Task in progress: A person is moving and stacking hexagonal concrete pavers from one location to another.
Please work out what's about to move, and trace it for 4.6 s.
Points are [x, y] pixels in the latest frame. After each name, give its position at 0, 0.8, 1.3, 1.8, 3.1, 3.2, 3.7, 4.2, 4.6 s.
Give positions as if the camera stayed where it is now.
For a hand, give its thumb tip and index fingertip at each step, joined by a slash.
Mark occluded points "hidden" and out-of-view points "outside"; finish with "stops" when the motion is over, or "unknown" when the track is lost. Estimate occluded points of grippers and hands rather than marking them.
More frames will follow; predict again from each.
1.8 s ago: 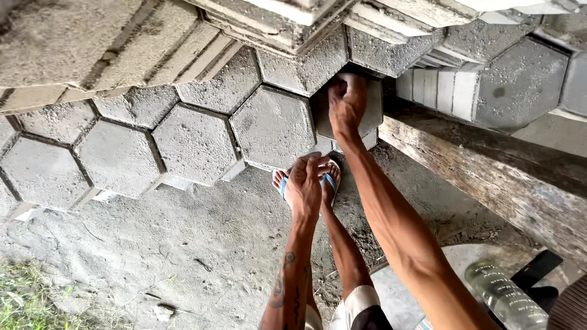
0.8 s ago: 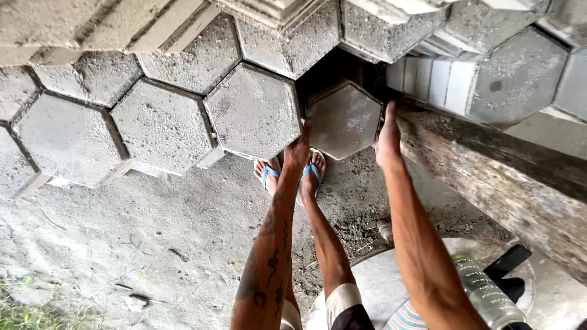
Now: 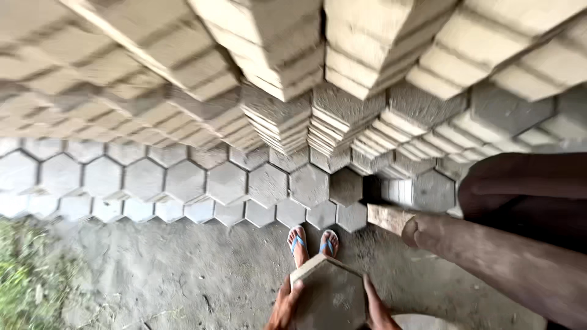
dark damp hexagonal concrete paver: [330, 295] outside outside outside outside outside outside outside outside
left hand: [313, 323]/[297, 283] [234, 326]/[255, 319] outside outside outside outside outside outside outside
right hand: [367, 272]/[364, 274] outside outside outside outside outside outside outside outside

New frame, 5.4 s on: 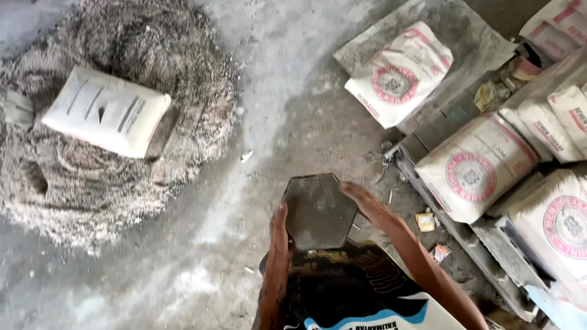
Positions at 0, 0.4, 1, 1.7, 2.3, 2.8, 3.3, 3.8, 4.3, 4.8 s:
dark damp hexagonal concrete paver: [319, 211] [320, 70] outside outside outside outside outside outside outside outside
left hand: [286, 188]/[277, 201] [297, 32]/[285, 64] outside outside outside outside outside outside outside outside
right hand: [338, 177]/[345, 181] [339, 64]/[343, 67] outside outside outside outside outside outside outside outside

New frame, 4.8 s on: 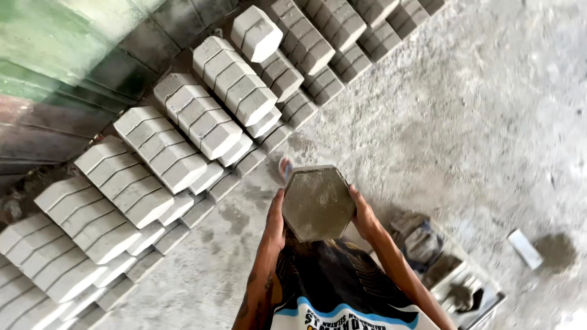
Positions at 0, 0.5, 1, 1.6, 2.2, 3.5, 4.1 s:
dark damp hexagonal concrete paver: [317, 204] [332, 109] [309, 71] [289, 81] [281, 74] [277, 65] [279, 67]
left hand: [284, 185]/[278, 192] [294, 71]/[293, 99] [286, 58]/[289, 79] [264, 67]/[272, 92] [270, 60]/[263, 82] [266, 49]/[256, 74] [263, 62]/[266, 78]
right hand: [350, 184]/[340, 186] [355, 69]/[347, 88] [308, 35]/[312, 56] [288, 56]/[297, 72] [278, 40]/[290, 54] [273, 42]/[285, 48] [279, 45]/[289, 50]

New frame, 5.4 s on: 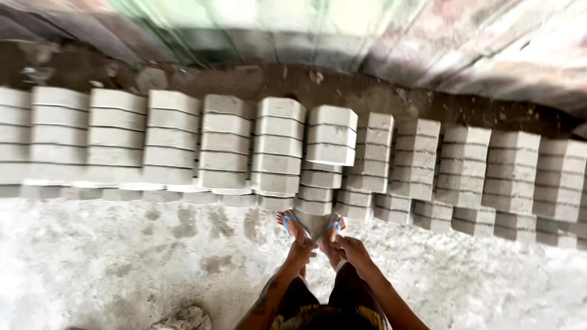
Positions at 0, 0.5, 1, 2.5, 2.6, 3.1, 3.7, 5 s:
left hand: [312, 241]/[313, 244] [256, 293]/[260, 288] outside outside outside outside outside outside
right hand: [336, 235]/[343, 249] [287, 275]/[288, 265] outside outside outside outside outside outside

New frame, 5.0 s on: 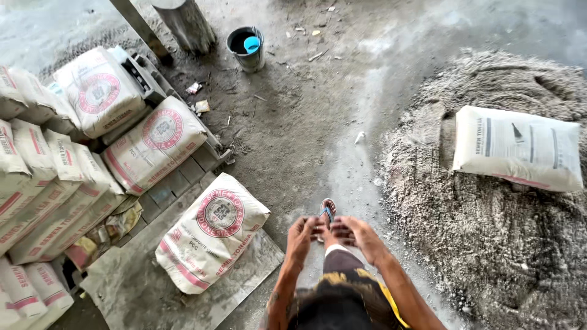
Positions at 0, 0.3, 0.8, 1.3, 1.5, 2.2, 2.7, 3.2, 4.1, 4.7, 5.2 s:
left hand: [313, 218]/[319, 220] [295, 99]/[298, 101] [283, 24]/[288, 28] outside outside outside outside outside outside outside outside
right hand: [342, 217]/[332, 221] [327, 97]/[318, 106] outside/[301, 13] outside outside outside outside outside outside outside outside

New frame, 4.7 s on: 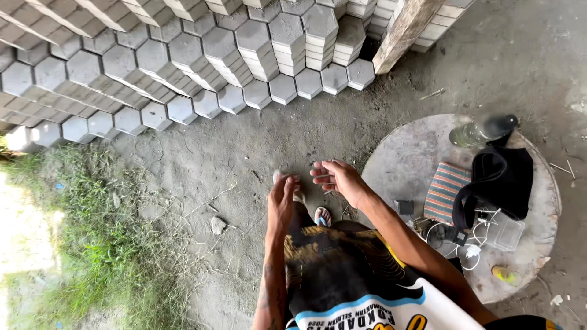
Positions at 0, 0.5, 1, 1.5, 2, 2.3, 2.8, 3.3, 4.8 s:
light gray hexagonal concrete paver: [319, 20] [319, 20] [319, 20] [319, 20] [319, 20] [321, 23] [322, 31] [331, 14] [317, 163]
left hand: [290, 176]/[297, 175] [291, 51]/[295, 63] [299, 36]/[304, 43] [321, 47]/[326, 55] [318, 51]/[315, 56] [311, 35]/[310, 49] [309, 41]/[309, 56] [302, 19]/[303, 39] [350, 137]/[344, 141]
right hand: [323, 163]/[314, 165] [304, 53]/[303, 61] [307, 19]/[311, 21] [312, 45]/[313, 51] [335, 25]/[342, 19] [327, 30]/[336, 35] [330, 3]/[334, 19] outside/[356, 8] [316, 188]/[321, 199]

